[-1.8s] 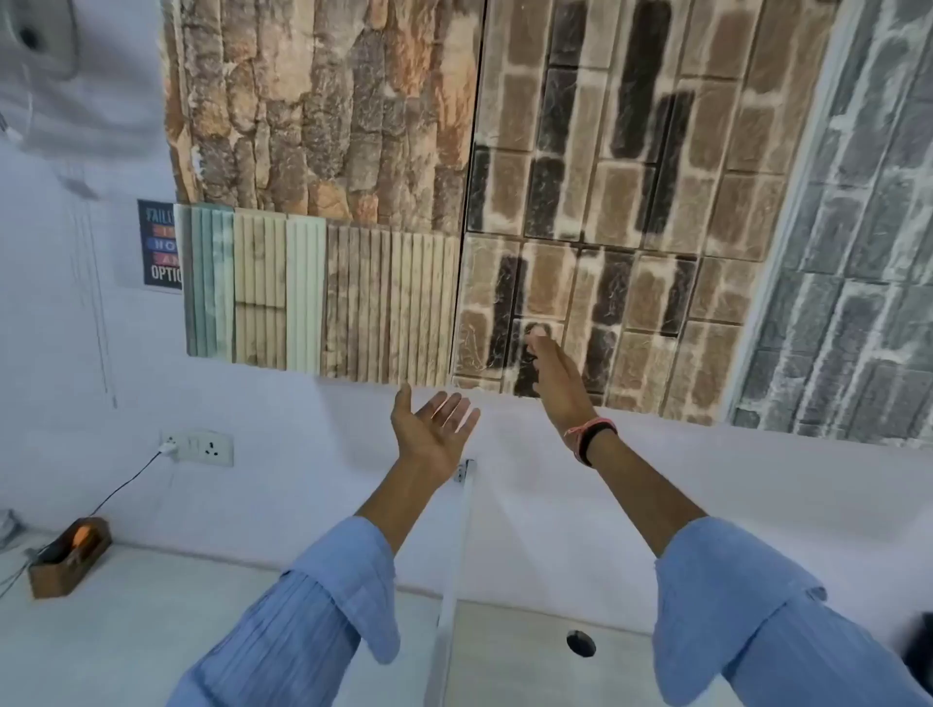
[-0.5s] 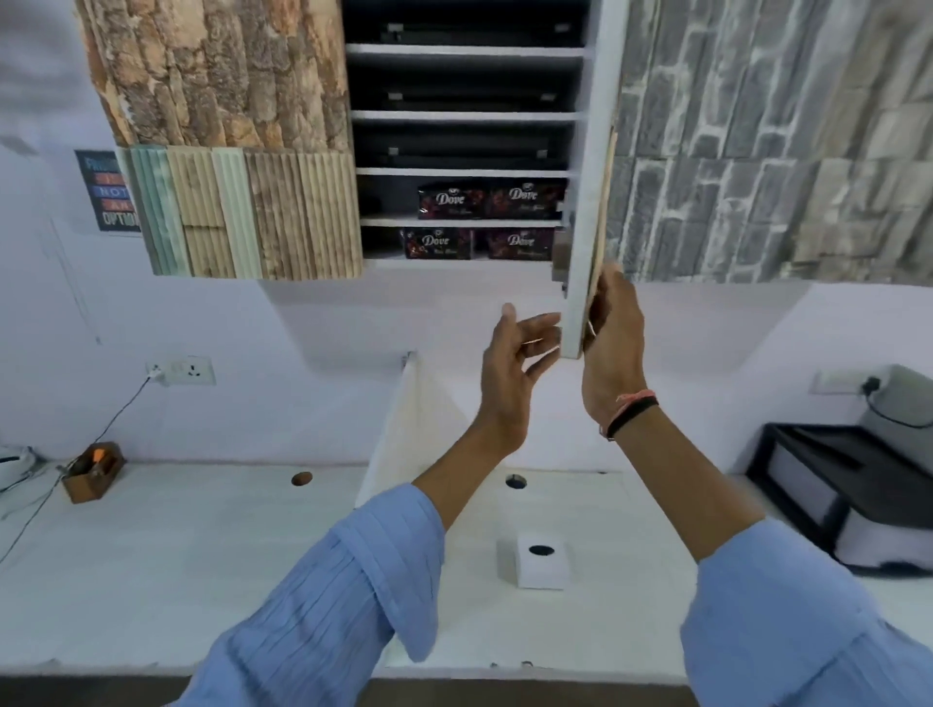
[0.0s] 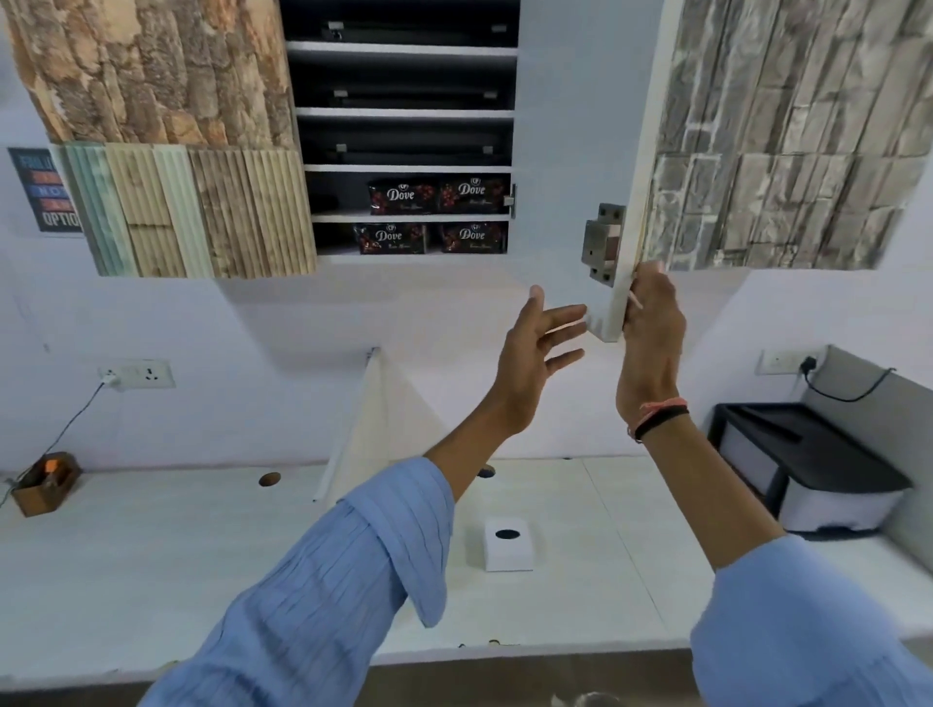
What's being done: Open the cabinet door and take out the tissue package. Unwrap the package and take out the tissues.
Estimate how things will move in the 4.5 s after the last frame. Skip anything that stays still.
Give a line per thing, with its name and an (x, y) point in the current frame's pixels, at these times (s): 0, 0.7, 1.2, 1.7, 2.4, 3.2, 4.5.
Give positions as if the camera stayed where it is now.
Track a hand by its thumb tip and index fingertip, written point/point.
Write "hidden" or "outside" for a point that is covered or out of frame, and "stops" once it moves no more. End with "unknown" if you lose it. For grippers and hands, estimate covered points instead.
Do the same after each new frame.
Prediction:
brick-patterned cabinet door: (577, 171) (620, 192) (620, 192) (620, 192) (620, 192) (620, 192) hidden
Dove plastic tissue package: (391, 238) (391, 238) (391, 238) (388, 243) (379, 270) (419, 409) (425, 540)
stack of white tissues: hidden hidden hidden hidden (376, 258) (424, 398) (487, 489)
left hand: (539, 294)/(580, 315) (349, 268)/(388, 279) (327, 263)/(359, 272) (325, 277)/(354, 285) (325, 300)/(354, 305) (410, 409)/(403, 403) (419, 528)/(408, 534)

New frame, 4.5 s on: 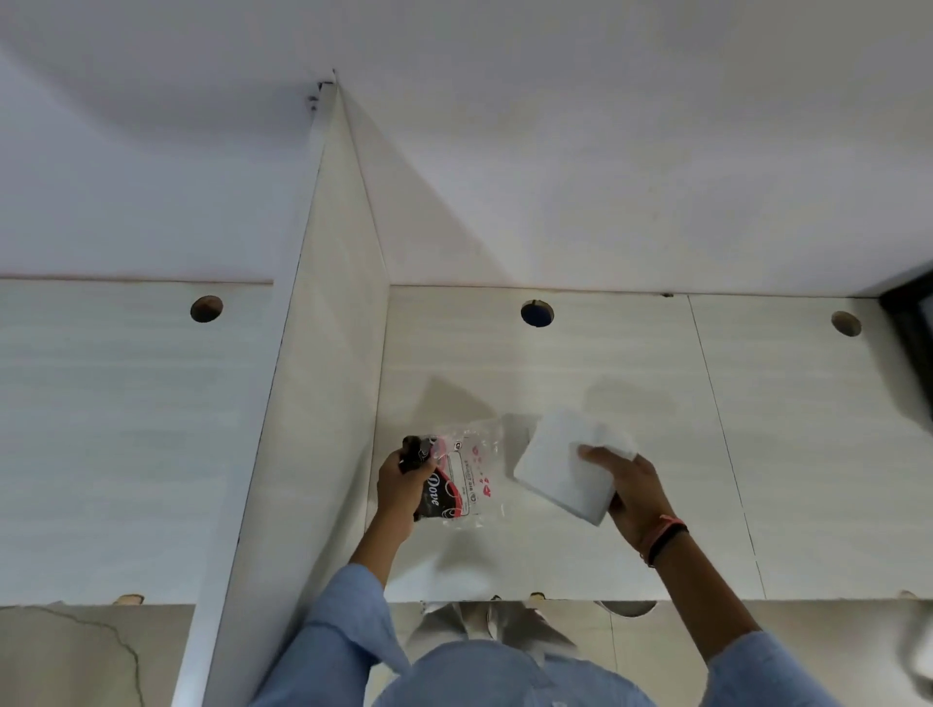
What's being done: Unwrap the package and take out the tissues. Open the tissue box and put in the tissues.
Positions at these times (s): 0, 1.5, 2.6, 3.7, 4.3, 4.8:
Dove plastic tissue package: (449, 475) (429, 456) stops
stack of white tissues: (569, 464) (438, 474) (435, 485) stops
white tissue box: (570, 456) (570, 456) (511, 450) (490, 458) (521, 445) (539, 472)
gray square tissue box lid: hidden hidden (488, 454) (466, 462) (468, 451) (448, 459)
left hand: (440, 463)/(423, 458) (419, 500)/(421, 481) (490, 450)/(496, 456) (476, 459)/(488, 460) (455, 437)/(482, 436) (427, 446)/(461, 443)
right hand: (581, 454)/(581, 441) (532, 482)/(531, 486) (531, 473)/(521, 455) (508, 479)/(496, 469) (537, 459)/(524, 452) (568, 479)/(537, 482)

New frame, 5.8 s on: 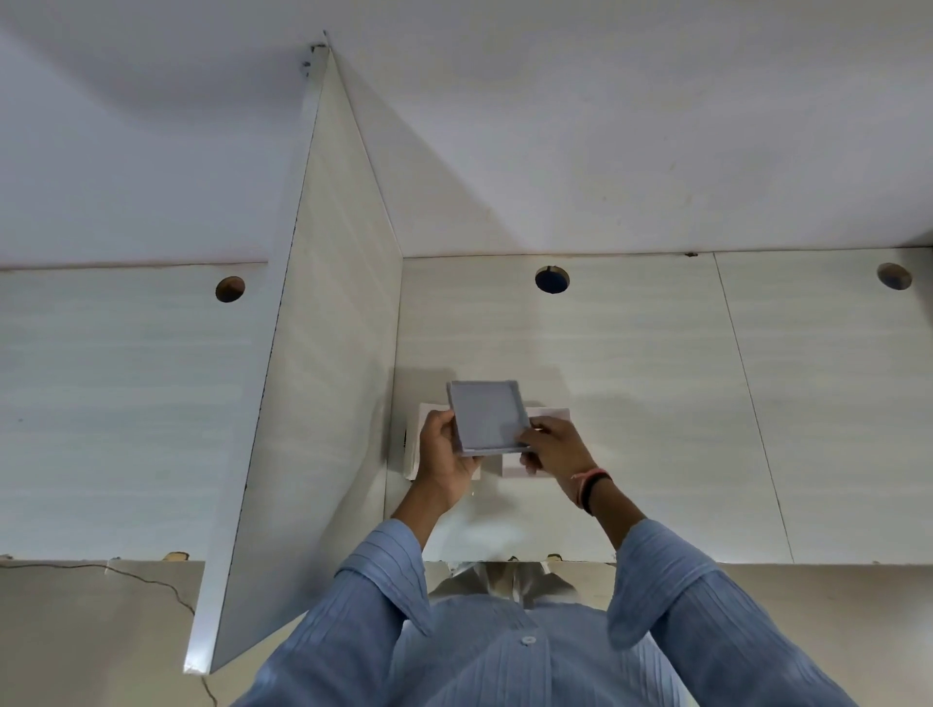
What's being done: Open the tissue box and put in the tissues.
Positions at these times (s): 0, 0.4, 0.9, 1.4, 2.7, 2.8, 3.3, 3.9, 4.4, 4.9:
stack of white tissues: (433, 434) (433, 434) (441, 431) (439, 424) (443, 417) (444, 416) (461, 402) (506, 417) (525, 429) (551, 434)
gray square tissue box lid: (488, 417) (525, 375) (530, 368) stops
left hand: (456, 413)/(479, 409) (431, 440)/(437, 439) (439, 452)/(427, 447) (442, 452)/(422, 446) (448, 446)/(431, 441) (446, 440)/(428, 437) (454, 426)/(456, 422) (483, 433)/(495, 418) (506, 426)/(503, 420) (517, 444)/(516, 450)
right hand: (522, 433)/(518, 441) (541, 385)/(548, 381) (518, 420)/(507, 403) (477, 481)/(459, 448) (489, 484)/(459, 446) (487, 480)/(462, 448) (532, 381)/(498, 405) (562, 396)/(512, 405) (548, 397)/(521, 406) (557, 430)/(559, 430)

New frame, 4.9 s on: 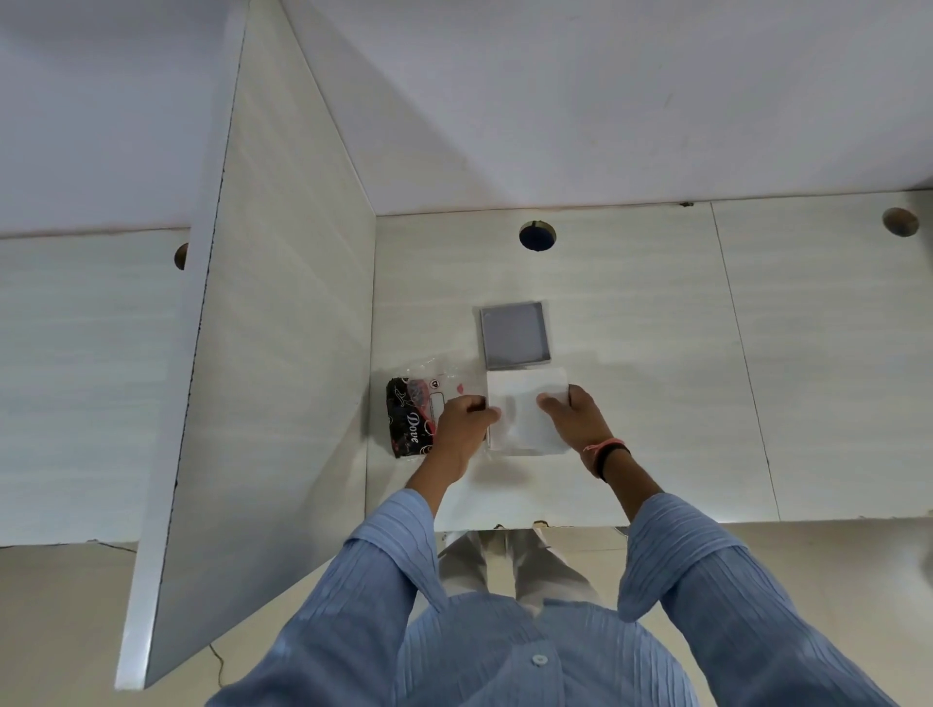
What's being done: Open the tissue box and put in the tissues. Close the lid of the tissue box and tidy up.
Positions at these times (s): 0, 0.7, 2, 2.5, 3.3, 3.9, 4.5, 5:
left hand: (499, 414)/(499, 420) (502, 420)/(496, 428) (518, 459)/(512, 401) (520, 449)/(501, 372) (518, 440)/(506, 419) (508, 423)/(504, 408) (504, 427)/(504, 408) (506, 441)/(503, 407)
right hand: (542, 398)/(544, 397) (549, 416)/(564, 399) (546, 456)/(540, 404) (538, 447)/(548, 396) (548, 434)/(544, 415) (544, 421)/(543, 404) (539, 430)/(545, 420) (541, 441)/(541, 399)

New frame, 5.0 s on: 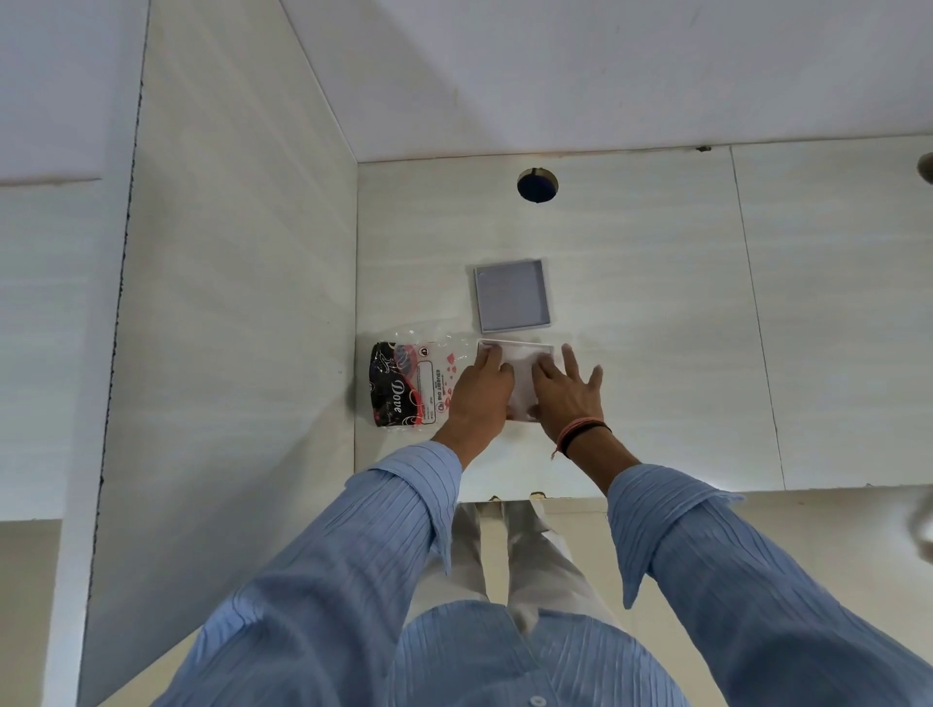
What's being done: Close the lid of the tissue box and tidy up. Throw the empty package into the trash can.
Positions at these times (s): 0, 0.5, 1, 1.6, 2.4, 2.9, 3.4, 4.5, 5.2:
stack of white tissues: (520, 378) (517, 379) (516, 382) (508, 383) hidden hidden hidden (525, 319) (523, 323)
white tissue box: (520, 385) (520, 385) (520, 385) (520, 385) (520, 385) (520, 385) (502, 385) (523, 323) (521, 327)
gray square tissue box lid: (512, 294) (512, 294) (512, 294) (516, 291) (507, 372) (504, 386) (503, 383) hidden hidden
left hand: (502, 411)/(499, 375) (480, 403)/(484, 388) (483, 401)/(488, 397) (500, 404)/(489, 390) (474, 369)/(469, 395) (471, 385)/(470, 387) (469, 380)/(457, 372) (496, 347)/(493, 352) (417, 391)/(401, 352)
right hand: (540, 410)/(539, 365) (542, 412)/(544, 369) (567, 340)/(554, 322) (562, 327)/(548, 326) (546, 374)/(550, 354) (540, 396)/(542, 364) (539, 396)/(547, 372) (560, 356)/(560, 330) (549, 377)/(560, 375)

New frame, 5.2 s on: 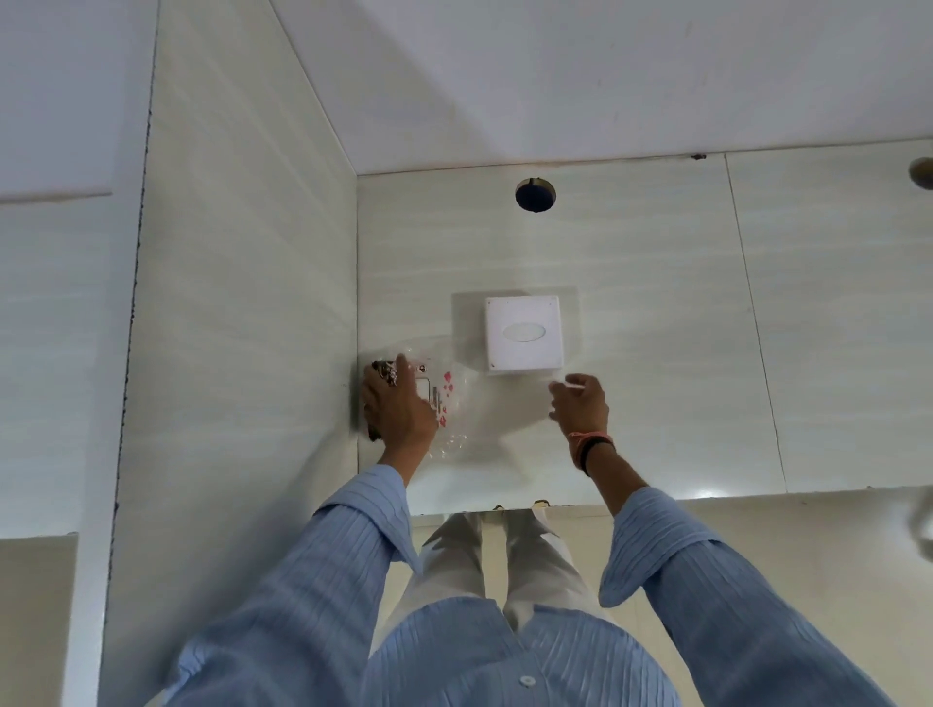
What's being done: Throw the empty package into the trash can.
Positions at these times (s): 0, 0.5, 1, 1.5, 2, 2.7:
Dove plastic tissue package: (413, 395) (459, 453) (552, 483) outside outside (800, 668)
left hand: (420, 401)/(403, 362) (443, 446)/(454, 435) (508, 478)/(535, 473) (668, 686)/(689, 641) outside (756, 605)/(758, 600)
right hand: (551, 386)/(562, 383) (473, 417)/(472, 425) (572, 483)/(577, 468) (685, 696)/(691, 649) outside (765, 653)/(762, 644)

